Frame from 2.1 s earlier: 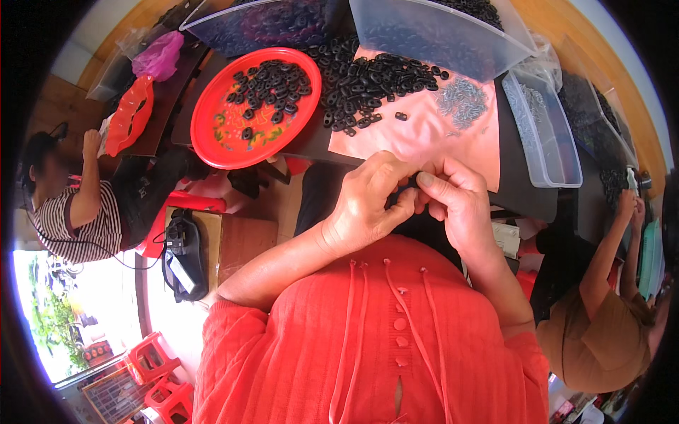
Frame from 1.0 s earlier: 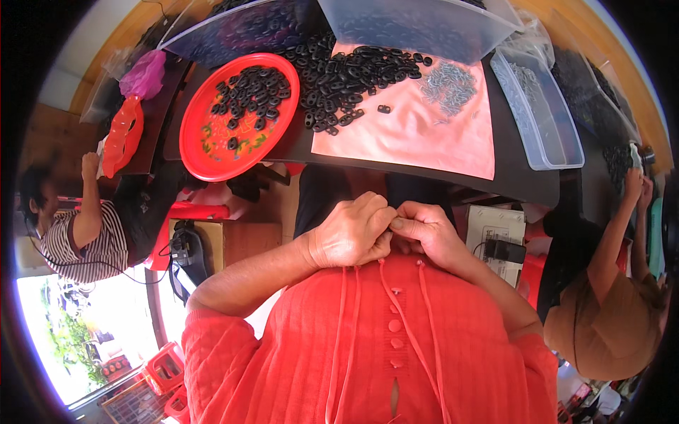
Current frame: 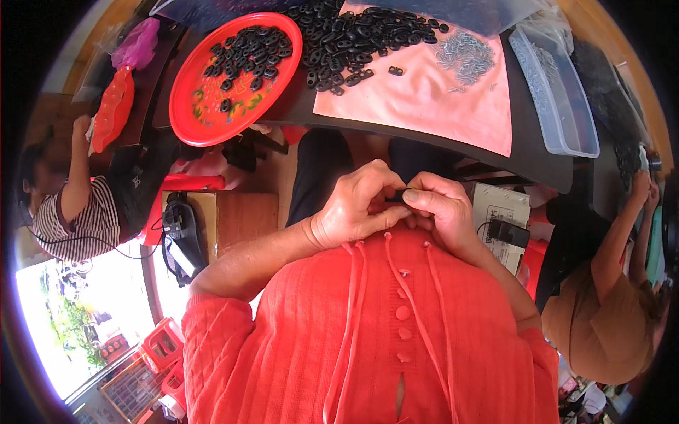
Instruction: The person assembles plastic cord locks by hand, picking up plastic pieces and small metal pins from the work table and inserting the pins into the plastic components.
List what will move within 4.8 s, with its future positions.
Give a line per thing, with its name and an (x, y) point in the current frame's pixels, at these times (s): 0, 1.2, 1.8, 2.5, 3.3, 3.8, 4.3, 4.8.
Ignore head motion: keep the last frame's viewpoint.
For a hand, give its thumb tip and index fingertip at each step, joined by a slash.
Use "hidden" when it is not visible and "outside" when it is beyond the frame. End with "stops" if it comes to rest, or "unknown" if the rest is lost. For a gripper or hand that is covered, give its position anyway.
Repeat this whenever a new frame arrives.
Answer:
black oval plastic cord lock: (398, 196) (405, 189) (400, 195) (399, 199) (400, 203) (394, 206) (406, 194) (419, 179)
left hand: (401, 211)/(397, 188) (413, 204)/(401, 181) (412, 211)/(395, 192) (396, 208)/(403, 188) (391, 209)/(405, 193) (387, 202)/(403, 191) (399, 198)/(398, 210) (403, 165)/(412, 174)
right hand: (410, 192)/(407, 204) (412, 184)/(409, 195) (410, 187)/(405, 199) (410, 192)/(408, 205) (408, 196)/(406, 209) (403, 204)/(407, 216) (407, 211)/(423, 212) (416, 190)/(430, 170)

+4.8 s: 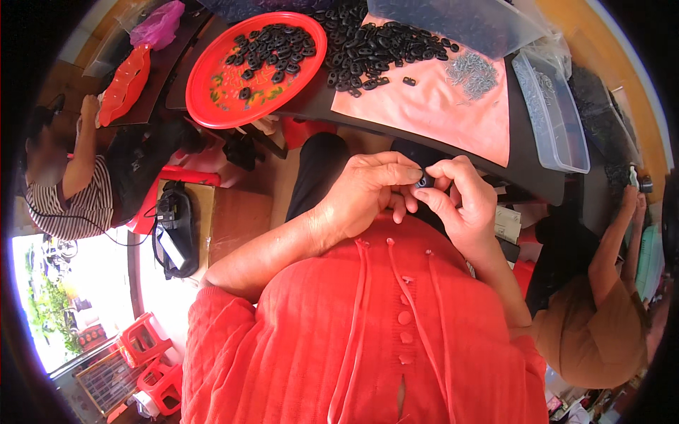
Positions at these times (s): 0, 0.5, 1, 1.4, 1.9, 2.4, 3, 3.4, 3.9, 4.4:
black oval plastic cord lock: (424, 181) (429, 179) (422, 178) (415, 175) (413, 171) (413, 167) (409, 169) (408, 171) (402, 173) (393, 175)
right hand: (421, 192)/(435, 173) (428, 188)/(433, 165) (423, 189)/(433, 167) (418, 185)/(429, 165) (416, 187)/(427, 166) (417, 187)/(427, 165) (418, 190)/(427, 166) (418, 192)/(428, 168) (415, 193)/(428, 171) (410, 191)/(421, 172)

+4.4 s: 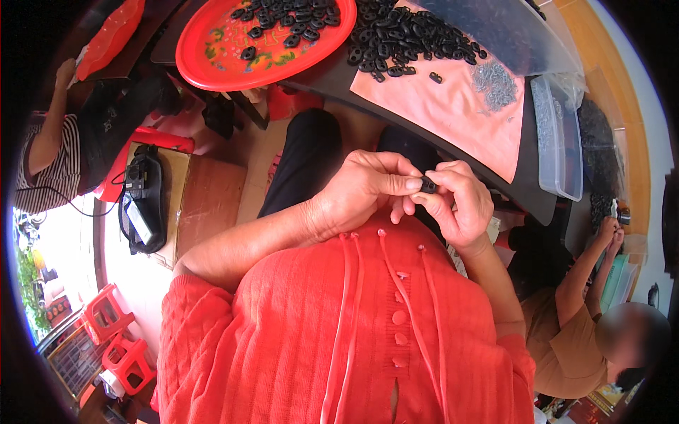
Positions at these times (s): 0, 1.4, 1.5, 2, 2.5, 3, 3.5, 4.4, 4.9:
black oval plastic cord lock: (428, 184) (427, 185) (427, 185) (428, 187) (429, 183) (308, 91) (201, 38) stops
left hand: (419, 178)/(419, 187) (412, 180)/(418, 183) (412, 180)/(418, 183) (416, 184)/(419, 186) (418, 181)/(420, 187) (290, 43)/(289, 44) (405, 64)/(420, 45) (426, 87)/(437, 81) (419, 86)/(433, 80)
right hand: (417, 192)/(435, 176) (419, 193)/(436, 173) (419, 194)/(436, 174) (418, 196)/(436, 178) (425, 188)/(438, 178) (421, 193)/(434, 177) (419, 189)/(430, 182) (463, 200)/(481, 193) (463, 197)/(481, 190)

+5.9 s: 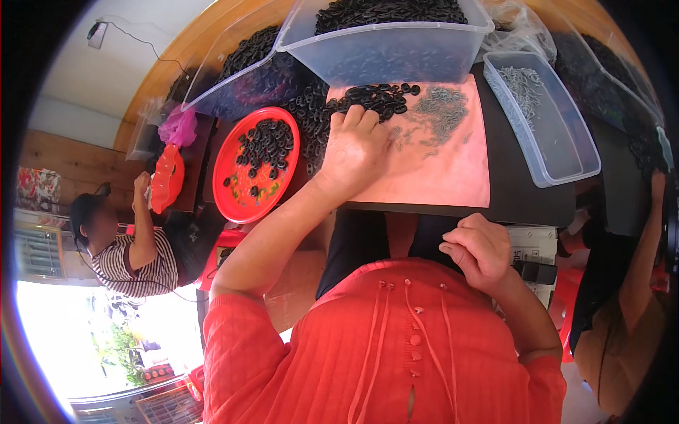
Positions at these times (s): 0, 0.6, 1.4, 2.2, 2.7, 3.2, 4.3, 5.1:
small silver metal pin: hidden hidden (394, 182) hidden hidden (392, 218) hidden hidden
left hand: (385, 142)/(384, 138) (384, 137)/(377, 139) (381, 185)/(390, 183) (285, 223)/(301, 202) (358, 207)/(371, 207) (385, 216)/(393, 221) (366, 208)/(366, 212) (382, 171)/(379, 166)
right hand: (443, 247)/(452, 238) (444, 223)/(453, 220) (403, 184)/(406, 181) (384, 178)/(381, 168) (384, 193)/(389, 184) (400, 217)/(401, 212) (416, 179)/(415, 174) (416, 178)/(418, 176)

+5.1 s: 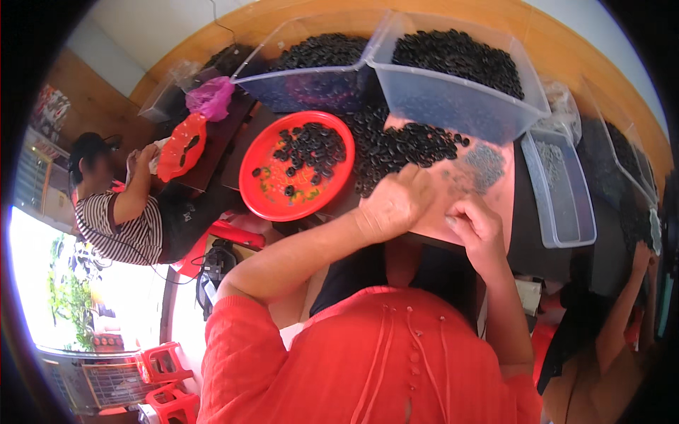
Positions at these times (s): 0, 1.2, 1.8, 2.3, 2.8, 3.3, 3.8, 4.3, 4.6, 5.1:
small black plastic insert: hidden hidden (424, 204) (433, 207) (441, 210) (445, 209) (441, 206) (429, 200) stops
small silver metal pin: hidden hidden hidden hidden (450, 206) (448, 204) (446, 202) (444, 200) (438, 201) (437, 204)
left hand: (421, 205)/(420, 200) (420, 216)/(422, 210) (418, 205)/(416, 197) (427, 208)/(427, 200) (436, 213)/(435, 204) (443, 213)/(438, 206) (438, 212)/(437, 212) (426, 202)/(426, 204) stops
right hand: (452, 220)/(456, 218) (455, 219)/(459, 217) (451, 222)/(457, 220) (449, 220)/(456, 220) (452, 210)/(457, 211) (449, 207)/(452, 205) (451, 211)/(453, 209) (450, 203)/(448, 200) stops

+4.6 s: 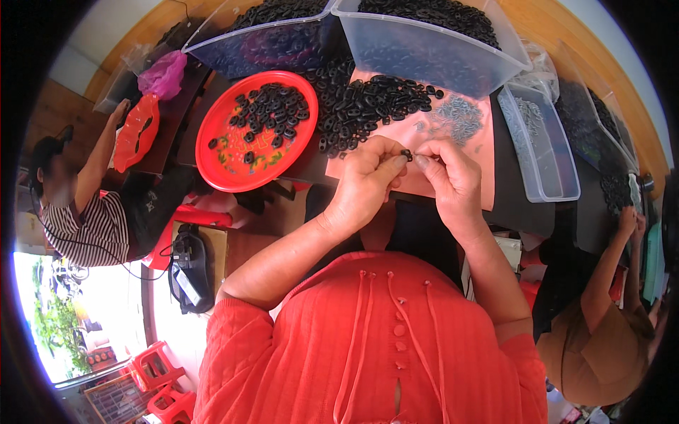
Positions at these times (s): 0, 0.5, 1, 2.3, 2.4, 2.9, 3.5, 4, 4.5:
small black plastic insert: (406, 155) (406, 158) (402, 157) (407, 162) (407, 160) (408, 165) (410, 173) (412, 177) (413, 178)
left hand: (402, 158)/(403, 160) (403, 162)/(403, 163) (399, 161)/(398, 163) (403, 162)/(403, 161) (404, 163)/(403, 162) (406, 168)/(401, 168) (407, 180)/(402, 178) stops
right hand: (421, 159)/(426, 157) (423, 161)/(426, 158) (411, 160)/(417, 162) (417, 165)/(421, 162) (420, 163)/(421, 161) (430, 128)/(432, 123) (408, 136)/(410, 127) (405, 122)/(406, 118) (411, 125)/(413, 121)

